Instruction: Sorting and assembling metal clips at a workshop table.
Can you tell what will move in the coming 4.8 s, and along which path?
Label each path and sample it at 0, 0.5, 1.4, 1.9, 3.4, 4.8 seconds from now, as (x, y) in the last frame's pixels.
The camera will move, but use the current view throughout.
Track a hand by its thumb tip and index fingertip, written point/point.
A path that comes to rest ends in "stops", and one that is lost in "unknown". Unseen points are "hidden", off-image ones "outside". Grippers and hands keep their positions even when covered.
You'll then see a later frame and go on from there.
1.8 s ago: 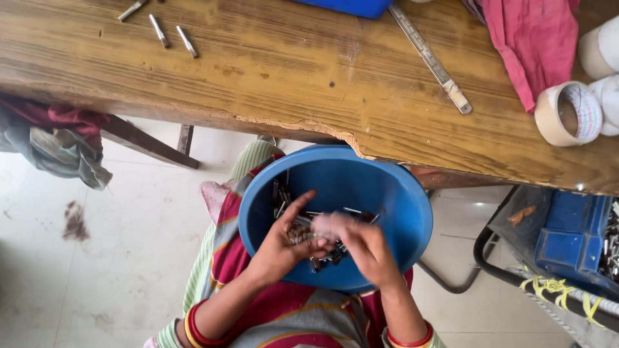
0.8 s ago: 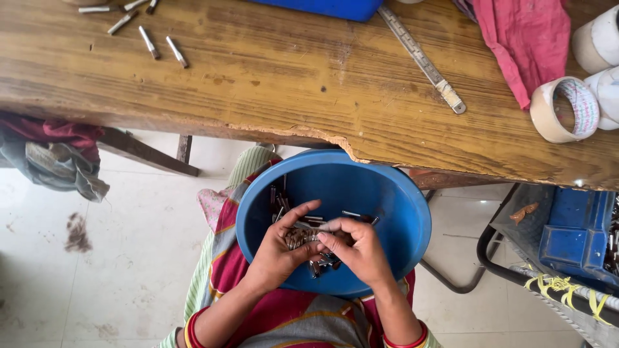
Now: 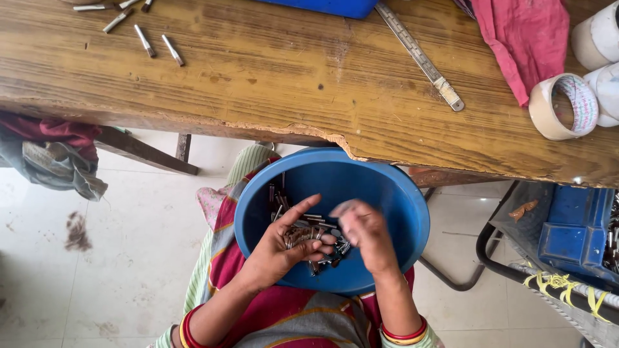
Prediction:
right hand: (344, 217)/(336, 220) (340, 219)/(335, 224) (322, 230)/(320, 229) (339, 218)/(338, 222) (339, 215)/(334, 222) (330, 226)/(326, 229)

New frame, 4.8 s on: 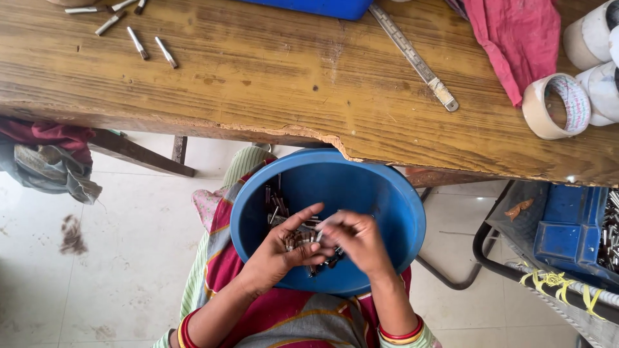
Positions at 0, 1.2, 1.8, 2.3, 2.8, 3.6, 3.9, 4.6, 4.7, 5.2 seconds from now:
bunch of small metal-ferrule brush tips: (300, 239) (285, 235) (292, 244) (304, 243) (305, 242) (255, 231) (253, 227) (299, 250) stops
scissors with dark green handles: hidden (327, 239) (338, 249) (334, 237) hidden hidden hidden hidden hidden hidden
left hand: (316, 248)/(318, 207) (296, 234)/(306, 219) (305, 258)/(320, 216) (315, 251)/(320, 208) (318, 248)/(321, 209) (266, 230)/(271, 209) (263, 230)/(267, 208) (309, 257)/(310, 208) (310, 257)/(310, 207) (315, 259)/(317, 211)
right hand: (331, 226)/(326, 229) (337, 262)/(331, 238) (357, 279)/(340, 240) (335, 250)/(330, 235) (338, 221)/(334, 223) (314, 225)/(316, 217) (299, 228)/(298, 221) (331, 230)/(331, 240) (329, 235)/(326, 236) (326, 235)/(322, 239)

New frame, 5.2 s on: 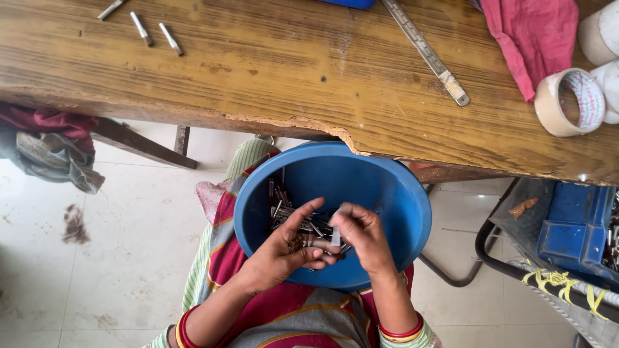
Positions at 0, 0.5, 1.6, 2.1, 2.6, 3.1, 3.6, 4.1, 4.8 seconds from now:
bunch of small metal-ferrule brush tips: (301, 242) (303, 229) (300, 234) (301, 237) (294, 229) (287, 226) (286, 221) (290, 218) (283, 223)
left hand: (317, 250)/(320, 202) (312, 235)/(312, 213) (311, 238)/(316, 208) (319, 247)/(324, 207) (298, 223)/(306, 207) (288, 212)/(292, 198) (293, 223)/(298, 200) (299, 221)/(306, 195) (294, 223)/(303, 205)
right hand: (329, 226)/(324, 230) (343, 214)/(334, 221) (333, 223)/(333, 225) (328, 228)/(324, 228) (332, 221)/(333, 217) (305, 223)/(307, 214) (311, 201)/(314, 188) (341, 233)/(339, 217) (349, 253)/(344, 224)

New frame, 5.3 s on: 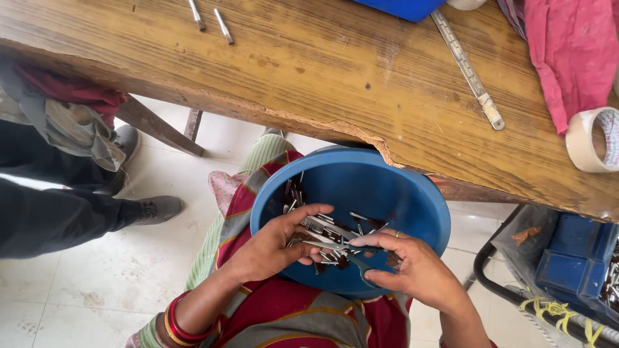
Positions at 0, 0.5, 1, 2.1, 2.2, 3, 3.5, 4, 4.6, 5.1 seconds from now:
bunch of small metal-ferrule brush tips: (299, 238) (313, 237) (316, 238) (317, 243) (314, 242) (305, 229) (304, 233) (308, 240) (319, 239) (319, 238)
scissors with dark green handles: (346, 247) (341, 234) (332, 229) hidden hidden hidden (356, 249) (353, 251) hidden hidden
left hand: (309, 252)/(331, 208) (323, 245)/(330, 204) (329, 246)/(332, 206) (328, 251)/(333, 205) (327, 250)/(331, 206) (310, 230)/(321, 208) (314, 242)/(327, 214) (317, 250)/(334, 216) (330, 245)/(334, 206) (332, 251)/(337, 205)
right hand: (368, 280)/(353, 241) (347, 261)/(338, 243) (335, 240)/(331, 234) (344, 224)/(339, 228) (339, 230)/(336, 231) (350, 264)/(345, 239) (375, 283)/(362, 242) (371, 277)/(357, 244) (339, 237)/(333, 231) (328, 238)/(323, 233)

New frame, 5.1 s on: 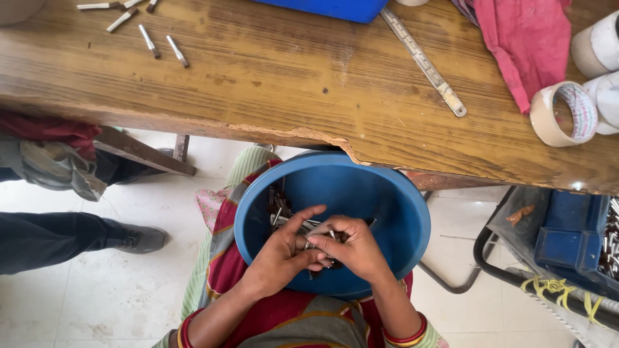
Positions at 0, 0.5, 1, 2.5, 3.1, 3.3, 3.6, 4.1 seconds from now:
bunch of small metal-ferrule brush tips: (308, 243) (316, 241) (318, 235) (313, 233) (313, 230) (312, 229) (305, 227) hidden
left hand: (321, 254)/(323, 208) (316, 243)/(321, 241) (311, 240)/(316, 241) (309, 240)/(305, 236) (309, 240)/(303, 236) (306, 238)/(301, 234) (301, 235)/(307, 232) (290, 217)/(299, 212)
right hand: (318, 242)/(313, 237) (322, 233)/(320, 231) (329, 235)/(314, 216) (317, 232)/(316, 230) (329, 232)/(313, 218) (324, 229)/(308, 217) (340, 209)/(337, 224) (274, 212)/(275, 212)

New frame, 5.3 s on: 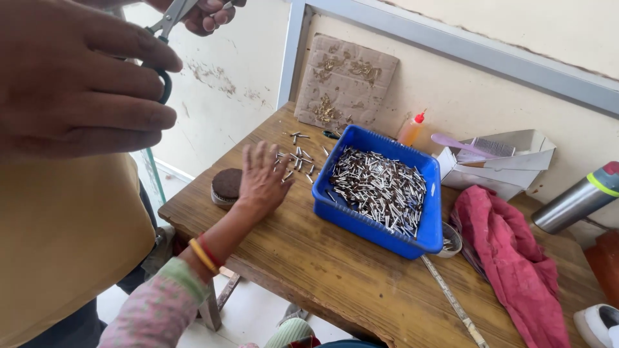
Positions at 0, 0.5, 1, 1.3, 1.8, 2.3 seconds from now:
scissors with dark green handles: hidden hidden outside (417, 287) (429, 286) (414, 286)
round bundle of brown bristles: (228, 188) (347, 222) (395, 285) (387, 284) (384, 286) (384, 288)
left hand: (294, 188)/(288, 160) (355, 232)/(348, 201) (399, 321)/(410, 280) (386, 318)/(375, 229) (381, 313)/(376, 226) (375, 313)/(383, 235)

